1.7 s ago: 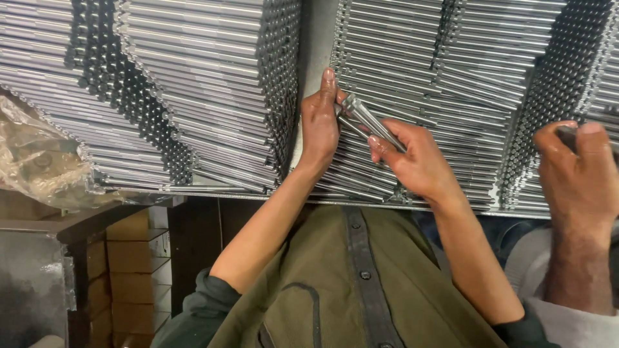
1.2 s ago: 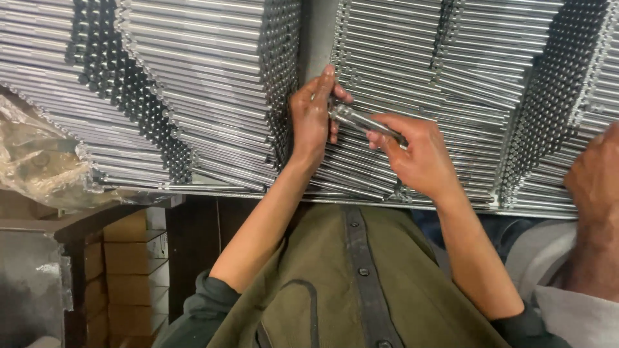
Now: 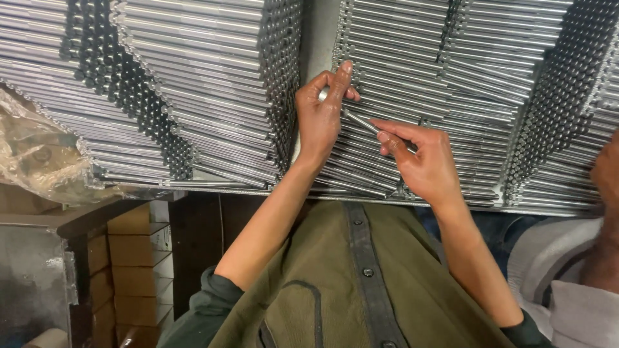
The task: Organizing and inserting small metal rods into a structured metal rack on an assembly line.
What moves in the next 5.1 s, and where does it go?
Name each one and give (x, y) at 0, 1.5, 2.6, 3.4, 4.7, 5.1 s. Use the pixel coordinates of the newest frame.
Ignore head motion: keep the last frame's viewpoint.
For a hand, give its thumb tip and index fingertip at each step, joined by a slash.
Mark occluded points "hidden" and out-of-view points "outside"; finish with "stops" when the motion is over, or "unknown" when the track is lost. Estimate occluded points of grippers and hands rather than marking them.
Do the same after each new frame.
small round metal ring gauge: (324, 94) (333, 70) (323, 81) (316, 91) (325, 124) hidden
larger bunch of steel rods: (484, 82) (484, 82) (484, 82) (482, 87) (514, 129) (397, 164)
left hand: (349, 68)/(348, 101) (350, 68)/(331, 22) (352, 69)/(350, 49) (345, 79)/(345, 63) (311, 88)/(338, 115) (335, 97)/(349, 132)
right hand: (379, 133)/(370, 123) (425, 82)/(459, 44) (488, 93)/(531, 76) (432, 110)/(440, 64) (478, 116)/(489, 110) (372, 182)/(377, 188)

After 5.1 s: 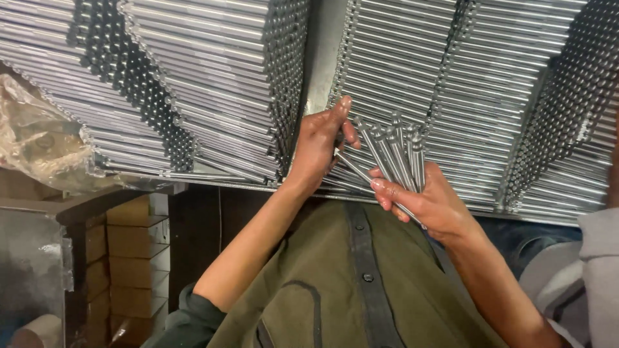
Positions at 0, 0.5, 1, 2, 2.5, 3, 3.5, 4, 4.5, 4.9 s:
small round metal ring gauge: hidden hidden hidden (269, 168) (235, 164) (275, 170) (269, 168) (263, 166) (272, 155) (283, 158)
larger bunch of steel rods: (399, 164) (365, 175) (372, 196) (333, 201) (379, 152) (334, 199) (361, 179) (336, 193) (347, 184) (337, 187)
left hand: (341, 95)/(352, 131) (317, 112)/(336, 145) (292, 135)/(322, 168) (251, 136)/(284, 166) (206, 131)/(245, 156) (279, 136)/(301, 165) (250, 125)/(284, 145) (265, 128)/(291, 161) (287, 120)/(301, 162) (295, 125)/(310, 163)
right hand: (373, 180)/(378, 187) (364, 189)/(358, 178) (388, 200)/(354, 181) (322, 218)/(321, 223) (401, 174)/(381, 140) (355, 215)/(337, 184) (371, 197)/(346, 163) (355, 208)/(323, 173) (338, 191)/(323, 190) (341, 197)/(325, 177)

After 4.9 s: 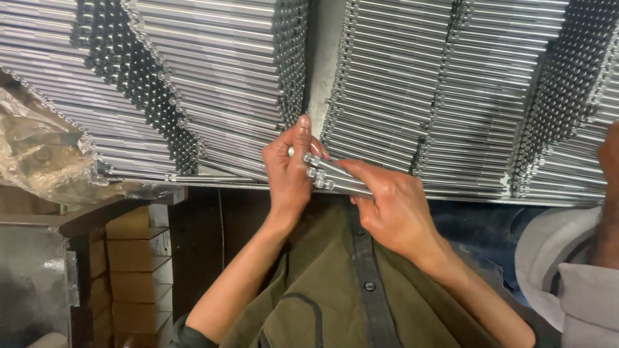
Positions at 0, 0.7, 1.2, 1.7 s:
small round metal ring gauge: (292, 152) (279, 148) (283, 146) (293, 139)
larger bunch of steel rods: (346, 179) (347, 176) (336, 172) (363, 144)
left hand: (302, 117)/(319, 156) (294, 112)/(311, 151) (300, 107)/(317, 148) (313, 108)/(334, 118)
right hand: (351, 189)/(334, 169) (341, 186)/(332, 187) (346, 178)/(339, 167) (414, 143)/(416, 156)

